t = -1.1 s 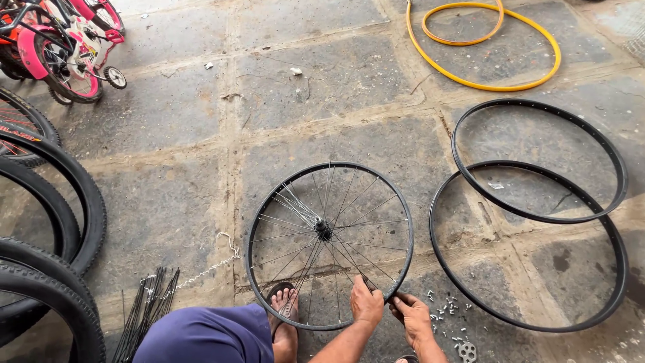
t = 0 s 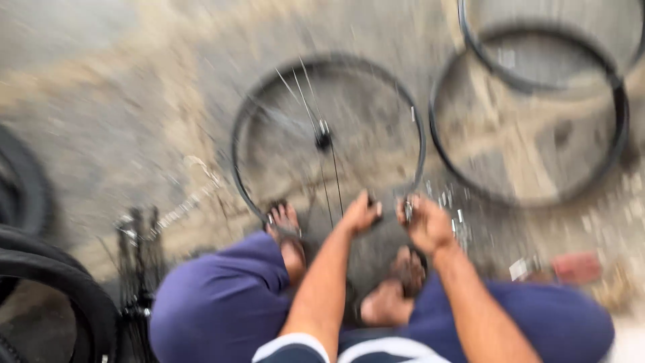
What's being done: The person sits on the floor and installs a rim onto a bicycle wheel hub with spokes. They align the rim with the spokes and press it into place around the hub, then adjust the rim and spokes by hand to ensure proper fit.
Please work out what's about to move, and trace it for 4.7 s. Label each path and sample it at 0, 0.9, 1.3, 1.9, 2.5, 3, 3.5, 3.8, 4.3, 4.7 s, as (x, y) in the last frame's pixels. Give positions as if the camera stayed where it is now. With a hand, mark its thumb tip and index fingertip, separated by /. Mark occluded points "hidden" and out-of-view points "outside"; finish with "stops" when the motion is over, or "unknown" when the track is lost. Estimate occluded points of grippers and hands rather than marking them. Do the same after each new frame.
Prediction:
handful of silver spoke nipples: (408, 209) hidden hidden hidden hidden hidden (419, 219) stops
left hand: (385, 203)/(374, 197) (407, 205)/(400, 202) (405, 206)/(399, 204) (406, 207)/(399, 205) (409, 206)/(397, 196) (408, 206)/(396, 197) (406, 206)/(394, 198) (407, 205)/(397, 196) stops
right hand: (416, 201)/(410, 200) (416, 217)/(418, 212) (410, 221)/(413, 215) (409, 218)/(414, 214) (410, 218)/(413, 209) (408, 217)/(411, 207) (406, 217)/(411, 206) (409, 218)/(411, 207) (423, 211)/(417, 208) (428, 205)/(417, 208)

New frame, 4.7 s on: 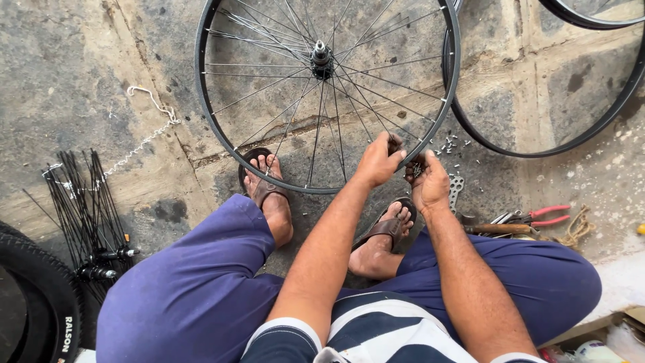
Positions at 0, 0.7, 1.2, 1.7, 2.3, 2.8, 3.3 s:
black spoked bicycle wheel: (326, 66) (331, 62) (335, 65) (334, 65) (334, 66) (321, 81) (317, 84)
left hand: (406, 148)/(397, 142) (329, 108)/(317, 98) (326, 92)/(318, 94) (272, 49)/(282, 41) (365, 114)/(357, 123) (350, 108)/(345, 121) (333, 127)/(319, 127)
right hand: (429, 151)/(416, 154) (397, 151)/(405, 149) (399, 151)/(407, 148) (398, 153)/(405, 149) (397, 151)/(404, 148) (389, 145)/(397, 146) (385, 140)/(399, 136)

